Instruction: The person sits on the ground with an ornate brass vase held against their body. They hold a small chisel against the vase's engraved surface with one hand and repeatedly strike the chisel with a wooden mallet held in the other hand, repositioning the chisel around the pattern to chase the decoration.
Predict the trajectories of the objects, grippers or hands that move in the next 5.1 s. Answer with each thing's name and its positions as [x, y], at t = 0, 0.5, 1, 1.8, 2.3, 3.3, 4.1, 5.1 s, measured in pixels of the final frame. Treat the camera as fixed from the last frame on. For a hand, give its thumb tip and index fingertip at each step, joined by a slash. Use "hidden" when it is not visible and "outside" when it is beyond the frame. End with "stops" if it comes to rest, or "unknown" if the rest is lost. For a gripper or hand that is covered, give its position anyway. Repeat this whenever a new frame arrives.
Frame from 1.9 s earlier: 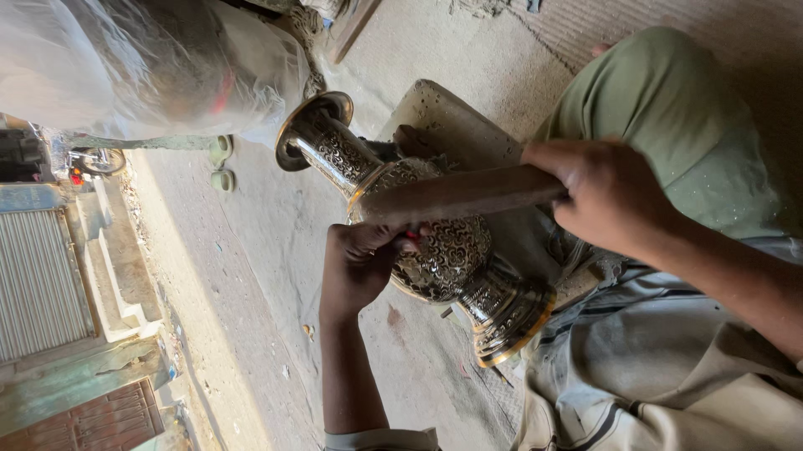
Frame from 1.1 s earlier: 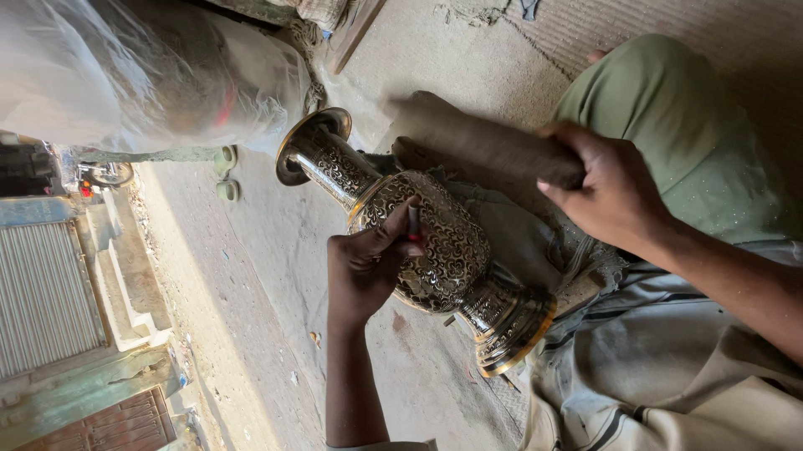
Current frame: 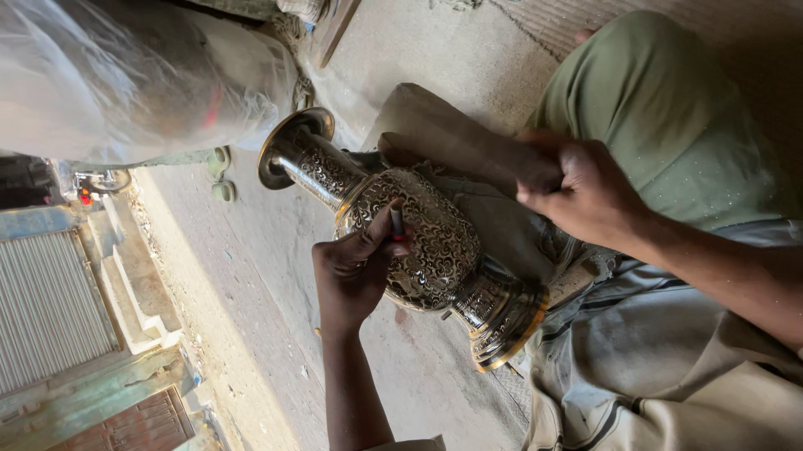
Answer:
wooden mallet stick: [474, 144] [472, 146] [453, 182] [472, 174] [554, 122] [428, 76] [455, 167] [414, 229]
small chisel with red band: [398, 224] [398, 223] [398, 225] [405, 220] [343, 267] [429, 242] [420, 249] [432, 266]
left hand: [403, 240]/[396, 204] [405, 238]/[399, 203] [401, 237]/[397, 206] [409, 237]/[402, 198] [363, 274]/[327, 244] [445, 254]/[409, 229] [437, 253]/[398, 239] [437, 277]/[395, 260]
right hand: [521, 187]/[517, 175] [521, 190]/[520, 167] [528, 183]/[513, 169] [548, 184]/[523, 160] [554, 185]/[577, 140] [501, 173]/[463, 140] [551, 134]/[503, 126] [454, 141]/[435, 171]

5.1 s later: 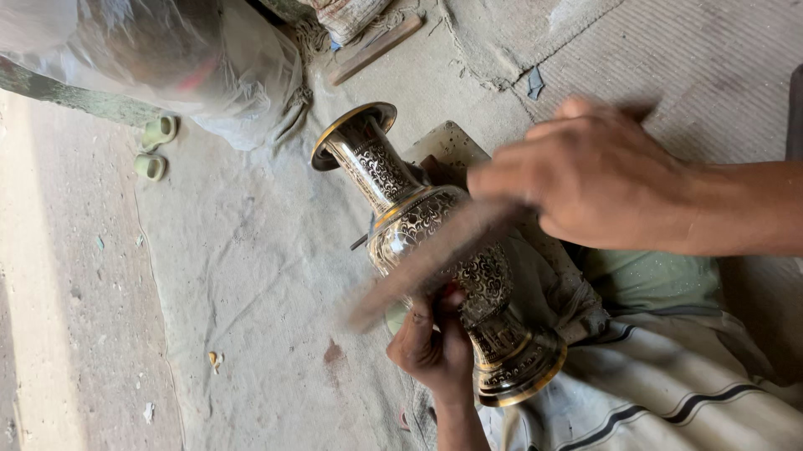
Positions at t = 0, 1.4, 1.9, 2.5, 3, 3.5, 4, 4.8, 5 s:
wooden mallet stick: [452, 247] [478, 219] [413, 196] [471, 195] [414, 222] [391, 212] [431, 244] [370, 212] [427, 216]
small chisel with red band: [445, 291] [431, 283] [436, 288] [431, 280] [421, 283] [422, 287] [428, 286] [430, 286] [422, 286]
left hand: [439, 305]/[418, 274] [449, 293]/[415, 272] [450, 292]/[421, 272] [439, 292]/[413, 261] [430, 292]/[412, 272] [428, 294]/[409, 275] [437, 289]/[410, 270] stops
right hand: [520, 177]/[493, 197] [578, 198]/[538, 186] [509, 199]/[480, 181] [536, 158]/[501, 157] [511, 179]/[467, 184] [503, 190]/[471, 183] [486, 170]/[452, 181] [498, 208]/[478, 189] [494, 157]/[469, 164]

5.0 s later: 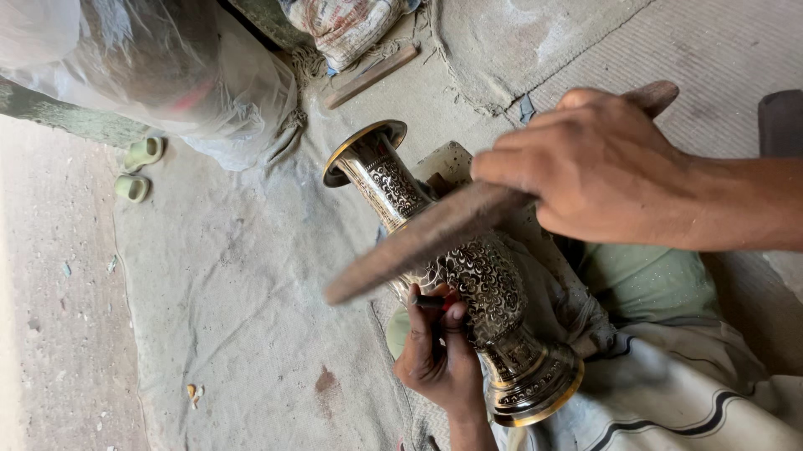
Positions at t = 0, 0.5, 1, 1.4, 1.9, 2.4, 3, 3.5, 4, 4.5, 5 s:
wooden mallet stick: [442, 229] [427, 260] [435, 207] [429, 254] [387, 261] [351, 231] [401, 264] [421, 221] [428, 233] [366, 265] [417, 256]
right hand: [508, 171]/[484, 177] [511, 190]/[479, 209] [510, 162]/[446, 169] [483, 174]/[489, 188] [493, 195]/[466, 211] [477, 204]/[450, 194] [482, 198]/[442, 208] [486, 159]/[461, 164] [483, 175]/[480, 162] [469, 183]/[430, 198] [471, 182]/[461, 188]

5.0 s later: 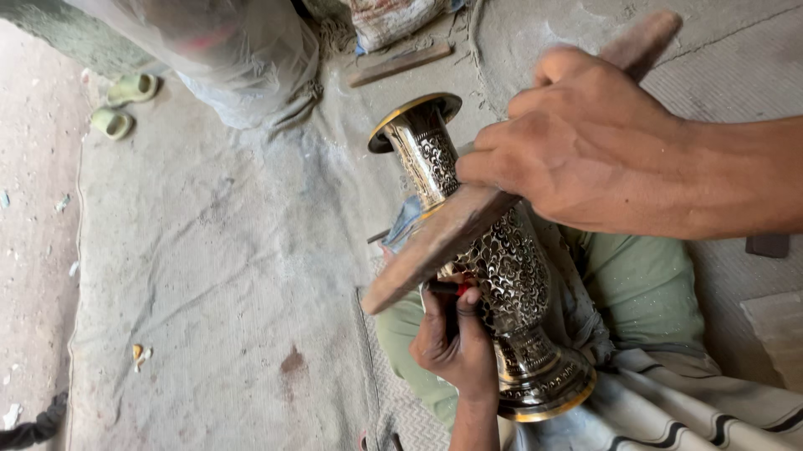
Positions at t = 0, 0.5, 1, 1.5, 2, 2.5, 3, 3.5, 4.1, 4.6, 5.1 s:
wooden mallet stick: [449, 236] [424, 237] [372, 223] [503, 187] [470, 144] [433, 115] [405, 215] [442, 225] [417, 225] [441, 237] [467, 177]
small chisel with red band: [449, 288] [447, 289] [449, 290] [462, 271] [457, 272] [441, 277] [429, 281] [431, 281] [435, 280] [439, 278] [443, 266]
left hand: [461, 287]/[444, 273] [467, 290]/[428, 270] [466, 293]/[433, 270] [476, 280]/[449, 248] [473, 284]/[453, 251] [450, 283]/[424, 260] [447, 286]/[417, 266] [449, 284]/[421, 263] [454, 283]/[425, 262] [460, 282]/[426, 258] [464, 269]/[426, 245]
right hand: [523, 170]/[509, 174] [510, 180]/[474, 184] [526, 190]/[476, 183] [583, 160]/[540, 148] [523, 188]/[517, 165] [511, 162]/[492, 140] [510, 168]/[466, 177] [500, 164]/[477, 182] [517, 162]/[467, 174] [511, 182]/[490, 189] [545, 154]/[477, 127]

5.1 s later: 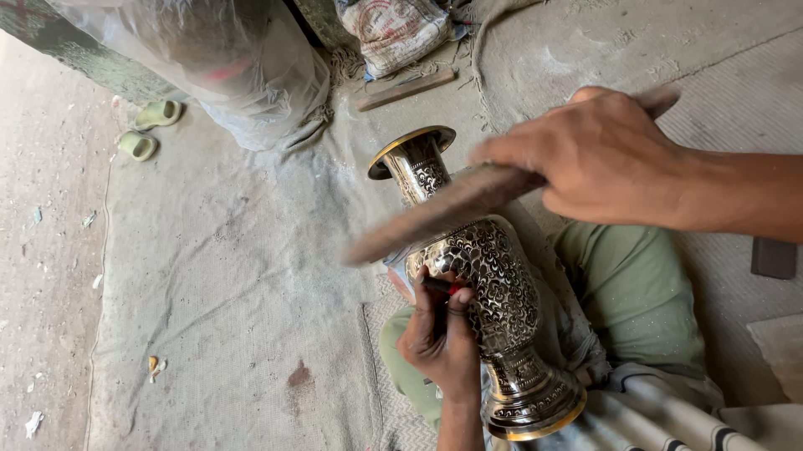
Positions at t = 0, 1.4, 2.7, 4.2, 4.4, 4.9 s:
wooden mallet stick: [458, 204] [433, 247] [445, 240] [411, 218] [425, 222] [376, 190]
right hand: [531, 183]/[466, 159] [493, 177]/[474, 200] [517, 175]/[495, 187] [512, 169]/[479, 182] [500, 174]/[470, 181] [496, 187]/[470, 178]

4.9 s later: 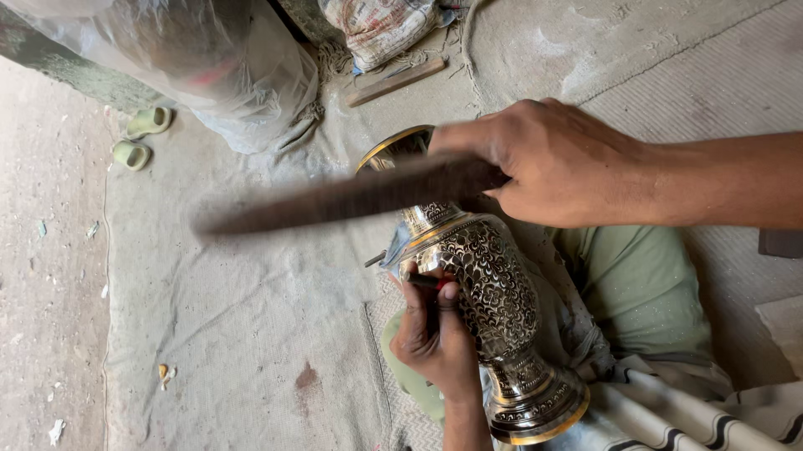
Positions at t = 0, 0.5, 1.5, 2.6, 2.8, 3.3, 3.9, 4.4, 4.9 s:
wooden mallet stick: [364, 195] [393, 220] [481, 220] [366, 170] [374, 186] [365, 205] [352, 195] [366, 205] [477, 206]
small chisel with red band: [427, 281] [432, 280] [440, 263] [406, 282] [401, 282] [398, 283] [402, 281] [409, 278] [425, 256]
left hand: [445, 287]/[409, 267] [449, 284]/[418, 262] [451, 281]/[431, 244] [424, 289]/[387, 264] [422, 292]/[382, 269] [418, 289]/[377, 268] [421, 289]/[384, 267] [426, 284]/[396, 259] [426, 273]/[419, 234]
right hand: [487, 185]/[460, 178] [495, 177]/[455, 181] [558, 213]/[518, 189] [479, 175]/[440, 157] [483, 166]/[430, 153] [477, 174]/[430, 163] [479, 177]/[431, 172] [489, 181]/[458, 176] [534, 186]/[500, 171]

